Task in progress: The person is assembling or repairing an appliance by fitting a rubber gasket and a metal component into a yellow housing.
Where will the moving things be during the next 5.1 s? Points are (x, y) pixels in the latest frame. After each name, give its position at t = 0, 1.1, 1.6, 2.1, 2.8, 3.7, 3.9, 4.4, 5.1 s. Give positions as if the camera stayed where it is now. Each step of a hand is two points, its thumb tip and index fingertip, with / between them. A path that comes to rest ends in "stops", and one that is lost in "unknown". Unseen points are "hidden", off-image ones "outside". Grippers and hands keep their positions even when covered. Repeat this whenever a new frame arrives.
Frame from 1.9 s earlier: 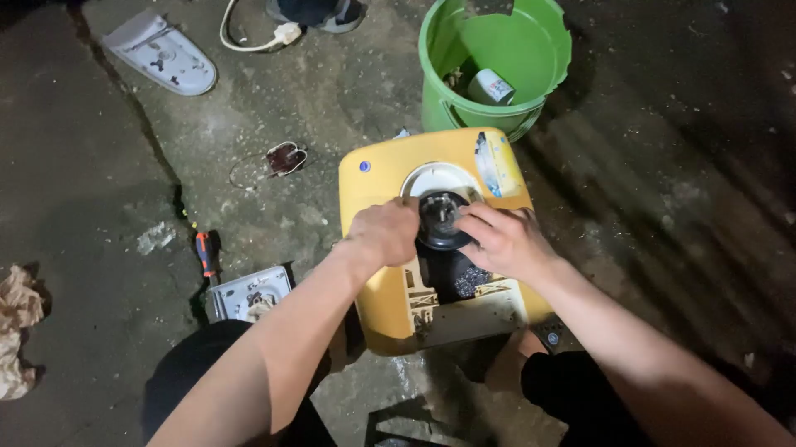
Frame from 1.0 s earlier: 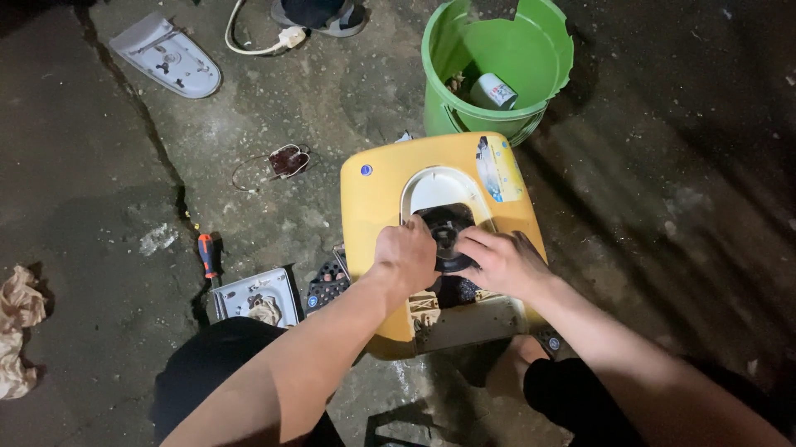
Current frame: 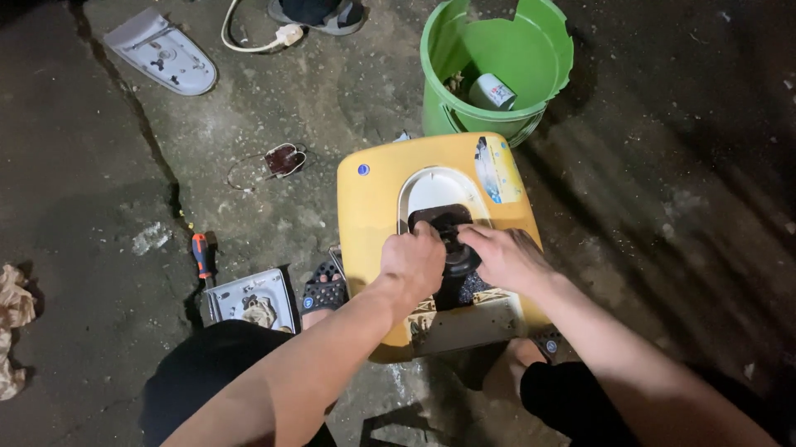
left hand: (435, 274)/(417, 235) (438, 272)/(428, 231) (449, 274)/(428, 235) (456, 274)/(424, 238) (435, 268)/(418, 222) (418, 248)/(423, 218) (422, 249)/(426, 220) (420, 257)/(426, 228) (440, 264)/(425, 217)
right hand: (481, 253)/(458, 239) (487, 254)/(461, 243) (486, 254)/(462, 239) (480, 253)/(458, 233) (467, 247)/(453, 240) (466, 250)/(454, 233) (461, 250)/(460, 238) (464, 260)/(458, 244) (476, 251)/(458, 239)

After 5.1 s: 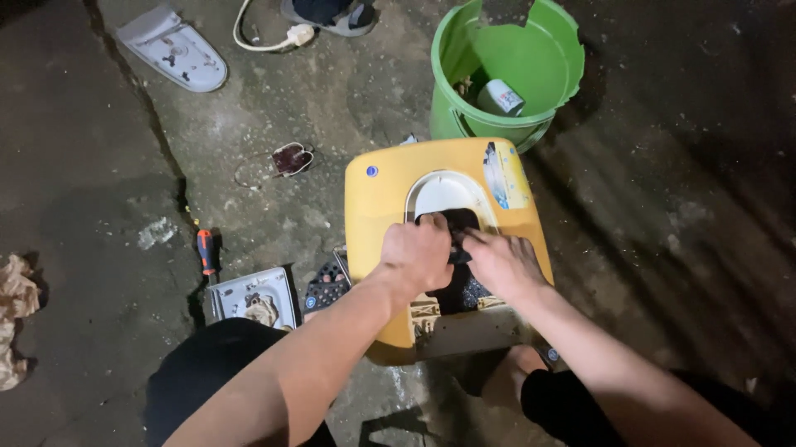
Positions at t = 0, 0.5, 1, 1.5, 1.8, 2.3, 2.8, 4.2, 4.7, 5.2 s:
black oval rubber gasket with metal heating-element flange: (456, 243) (447, 254) (461, 236) (470, 233) (473, 236) (481, 262) (469, 272) (479, 276) stops
left hand: (444, 266)/(429, 218) (461, 226)/(424, 234) (439, 202)/(434, 217) (438, 199)/(435, 208) (440, 202)/(431, 210) (449, 237)/(440, 244) (448, 268)/(439, 251) (449, 273)/(438, 274) (450, 270)/(441, 275) (446, 266)/(442, 270)
right hand: (479, 254)/(461, 241) (473, 254)/(454, 250) (493, 233)/(474, 210) (500, 235)/(504, 227) (499, 240)/(494, 208) (478, 237)/(466, 218) (464, 250)/(463, 243) (462, 254)/(466, 254) (459, 246)/(480, 253) (478, 242)/(485, 252)

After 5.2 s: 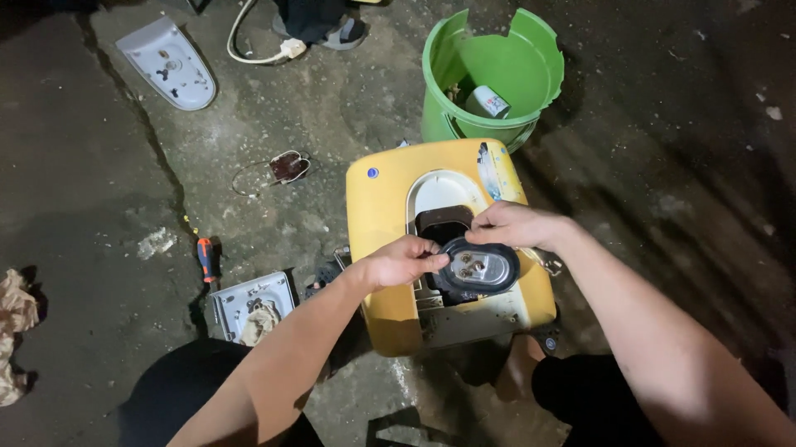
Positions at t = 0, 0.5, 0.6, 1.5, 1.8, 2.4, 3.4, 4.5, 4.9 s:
black oval rubber gasket with metal heating-element flange: (478, 267) (480, 264) (480, 262) (475, 252) (474, 254) (462, 232) (462, 216) (461, 224) (456, 225)
left hand: (444, 261)/(439, 266) (444, 260)/(441, 265) (444, 259)/(441, 264) (438, 236)/(440, 244) (447, 234)/(458, 234) (433, 208)/(446, 225) (442, 218)/(439, 222) (430, 253)/(430, 242) (426, 282)/(428, 278)
right hand: (472, 236)/(479, 247) (480, 236)/(479, 240) (479, 233)/(479, 237) (490, 226)/(488, 227) (483, 228)/(476, 222) (473, 275)/(467, 199) (475, 217)/(479, 207) (476, 227)/(476, 202) (471, 227)/(470, 203)

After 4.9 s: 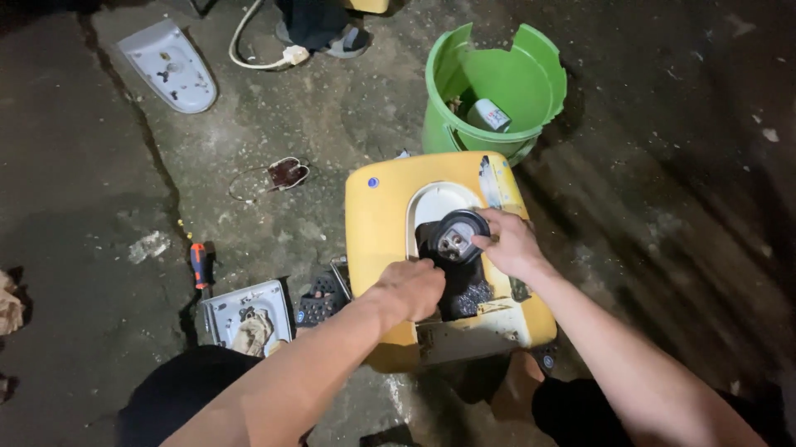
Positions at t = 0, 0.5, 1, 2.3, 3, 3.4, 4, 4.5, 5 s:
black oval rubber gasket with metal heating-element flange: (458, 240) (453, 247) (450, 241) (448, 245) (443, 246) (442, 244) (442, 247) (443, 239) (441, 241)
left hand: (427, 296)/(429, 292) (419, 286)/(419, 291) (422, 287)/(426, 290) (432, 246)/(426, 224) (441, 259)/(433, 236) (437, 252)/(433, 234) (430, 251)/(428, 246) (418, 233)/(423, 209) (418, 227)/(428, 203)
right hand: (473, 241)/(472, 217) (470, 246)/(459, 222) (467, 241)/(457, 218) (457, 252)/(459, 222) (456, 251)/(450, 225) (457, 252)/(454, 228) (455, 254)/(449, 231) (457, 245)/(452, 222) (453, 247)/(458, 227)

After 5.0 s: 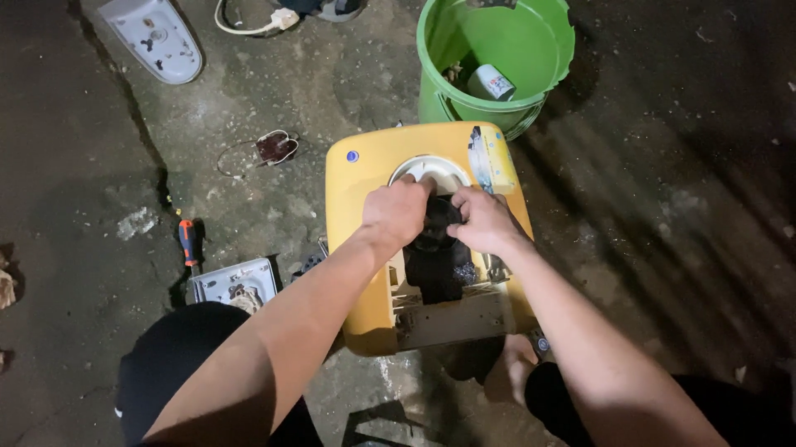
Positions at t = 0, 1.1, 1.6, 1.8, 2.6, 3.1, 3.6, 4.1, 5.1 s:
left hand: (412, 207)/(424, 181) (406, 214)/(405, 208) (411, 224)/(401, 202) (411, 229)/(401, 206) (411, 221)/(419, 199) (418, 238)/(414, 222) (410, 263)/(420, 250) (410, 262)/(416, 256) (413, 238)/(410, 220)
right hand: (450, 229)/(456, 208) (450, 220)/(442, 201) (441, 213)/(430, 193) (439, 216)/(428, 197) (447, 237)/(447, 206) (453, 225)/(445, 203) (445, 225)/(440, 209) (448, 224)/(440, 222) (451, 221)/(457, 210)

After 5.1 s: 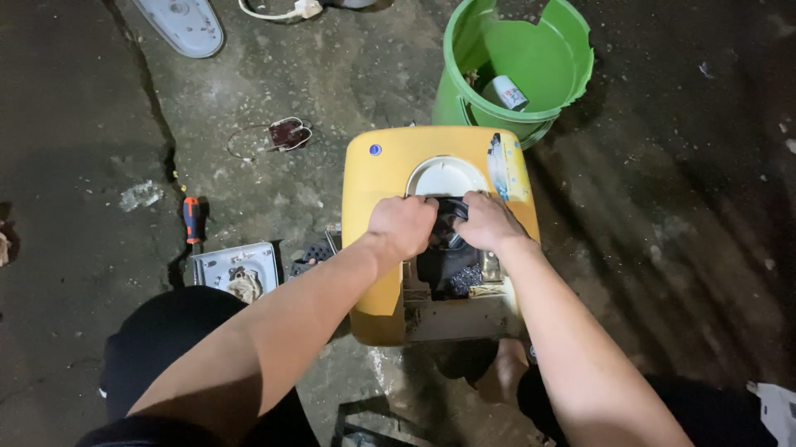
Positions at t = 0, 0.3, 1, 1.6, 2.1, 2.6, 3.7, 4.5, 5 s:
black oval rubber gasket with metal heating-element flange: (449, 225) (454, 224) (447, 222) (446, 218) (435, 208) (434, 205) (440, 204) (438, 217) (441, 222)
left hand: (421, 231)/(419, 214) (420, 222)/(423, 204) (422, 207)/(426, 200) (430, 211)/(415, 208) (422, 195)/(403, 183) (416, 194)/(407, 186) (420, 190)/(407, 180) (421, 198)/(420, 189) (433, 211)/(427, 197)
right hand: (460, 218)/(465, 208) (461, 225)/(466, 218) (451, 226)/(460, 203) (459, 206)/(455, 182) (459, 239)/(461, 208) (447, 193)/(454, 184) (460, 191)/(458, 185) (448, 209)/(449, 190) (451, 226)/(450, 199)

